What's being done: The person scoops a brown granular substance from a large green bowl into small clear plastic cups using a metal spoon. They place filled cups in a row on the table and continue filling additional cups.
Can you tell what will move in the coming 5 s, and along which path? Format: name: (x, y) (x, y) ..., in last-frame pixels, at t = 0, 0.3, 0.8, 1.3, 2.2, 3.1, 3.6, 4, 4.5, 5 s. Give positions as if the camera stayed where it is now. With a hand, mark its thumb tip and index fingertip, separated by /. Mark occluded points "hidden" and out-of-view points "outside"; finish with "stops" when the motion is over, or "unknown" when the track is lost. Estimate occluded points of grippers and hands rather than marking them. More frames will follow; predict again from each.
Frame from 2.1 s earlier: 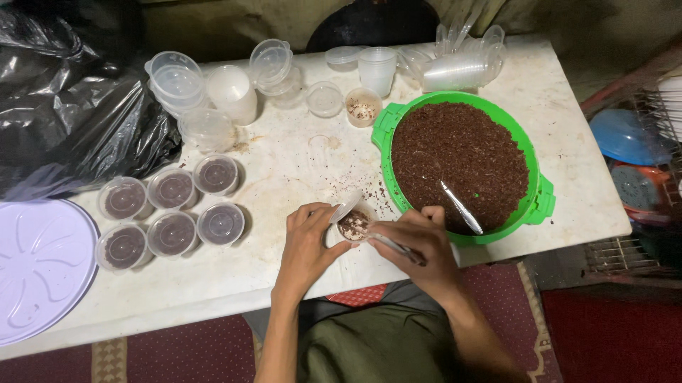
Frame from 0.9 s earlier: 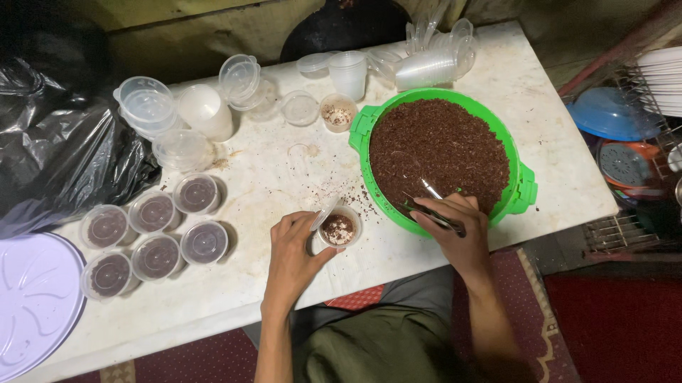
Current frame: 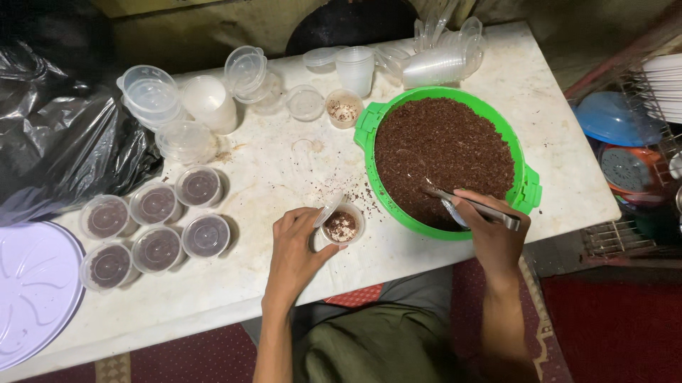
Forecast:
metal tweezers: (473, 206) (467, 207) (449, 219) (382, 242) (376, 247) (380, 254) (378, 248) (375, 246) (370, 256) (369, 250)
right hand: (451, 200)/(455, 194) (451, 200)/(454, 193) (429, 214)/(433, 208) (361, 240)/(357, 229) (363, 232)/(365, 249) (363, 240)/(357, 252) (361, 239)/(355, 246) (361, 233)/(353, 242) (357, 243)/(351, 254) (357, 241)/(345, 242)

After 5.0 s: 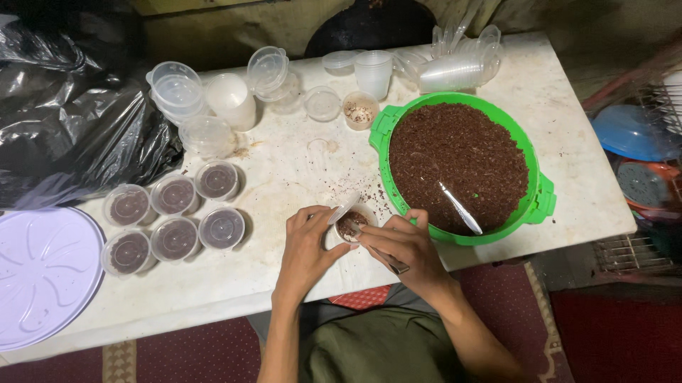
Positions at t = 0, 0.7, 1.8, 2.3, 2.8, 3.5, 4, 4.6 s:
metal tweezers: (380, 250) (395, 234) (398, 238) (388, 242) (384, 241) (416, 231) (492, 195) (488, 172)
right hand: (369, 241)/(357, 242) (376, 232)/(371, 224) (376, 234)/(371, 228) (370, 236)/(364, 235) (370, 235)/(362, 233) (395, 232)/(395, 223) (471, 191)/(482, 182) (469, 167)/(476, 156)

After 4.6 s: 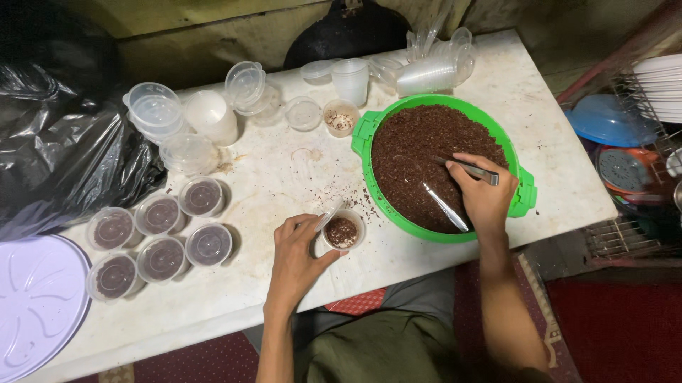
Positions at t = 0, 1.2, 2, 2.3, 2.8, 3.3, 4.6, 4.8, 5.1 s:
metal tweezers: (468, 169) (477, 183) (455, 202) (452, 204) (447, 208) (401, 232) (385, 239) (388, 238) (382, 241)
right hand: (450, 165)/(455, 154) (457, 180)/(461, 171) (434, 199)/(436, 191) (431, 200)/(434, 194) (423, 205)/(428, 197) (379, 232)/(378, 224) (364, 236)/(359, 229) (373, 233)/(363, 228) (364, 240)/(357, 237)

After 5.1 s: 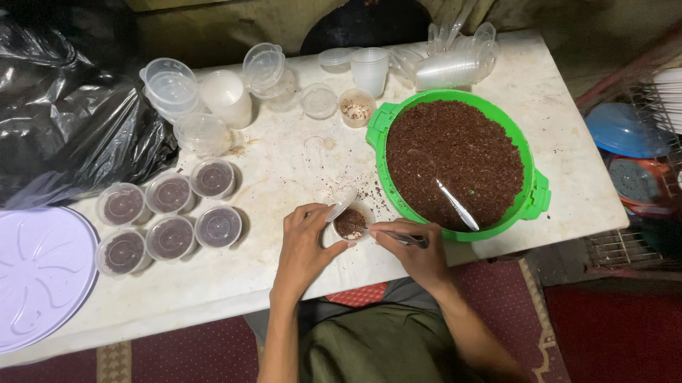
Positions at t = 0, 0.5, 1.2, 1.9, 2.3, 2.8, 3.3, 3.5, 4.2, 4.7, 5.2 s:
metal tweezers: (393, 235) (390, 236) (389, 241) (391, 237) (389, 237) (393, 233) (384, 236) (383, 236) (378, 234) (388, 234) (398, 233)

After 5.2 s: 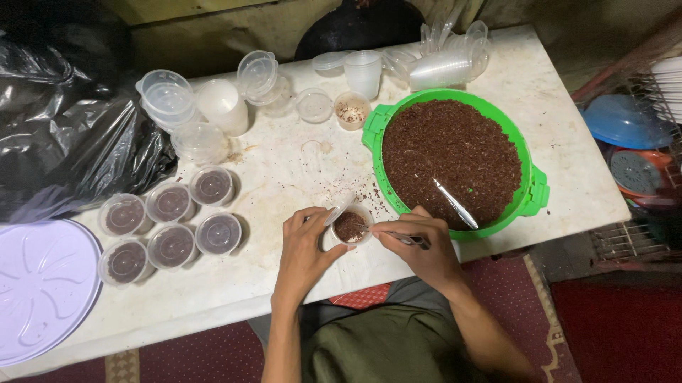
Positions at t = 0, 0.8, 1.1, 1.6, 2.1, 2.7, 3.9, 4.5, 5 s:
metal tweezers: (395, 235) (387, 241) (389, 241) (384, 239) (400, 237) (394, 232) (486, 196) (498, 183) (502, 183)
right hand: (377, 232)/(369, 229) (377, 235)/(368, 234) (376, 237)/(366, 236) (368, 234)/(360, 232) (384, 230)/(373, 227) (379, 229)/(374, 223) (470, 192)/(473, 180) (479, 177)/(483, 169) (487, 177)/(485, 172)

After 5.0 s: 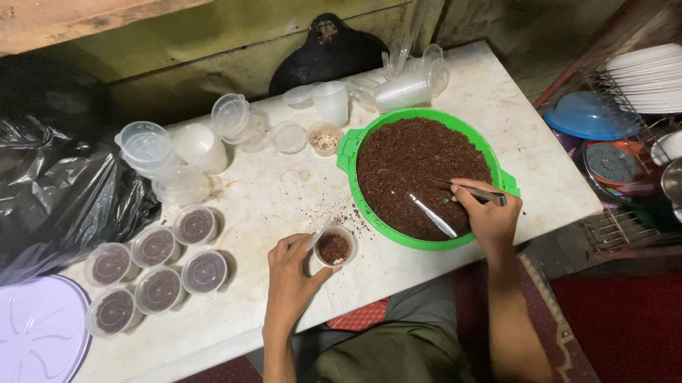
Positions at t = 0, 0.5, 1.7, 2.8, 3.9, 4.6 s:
metal tweezers: (471, 190) (477, 196) (383, 247) (380, 247) (371, 258) (366, 255)
right hand: (456, 186)/(454, 182) (463, 190)/(461, 186) (363, 250)/(358, 245) (362, 249)/(355, 243) (356, 258)/(348, 254) (347, 251)/(340, 249)

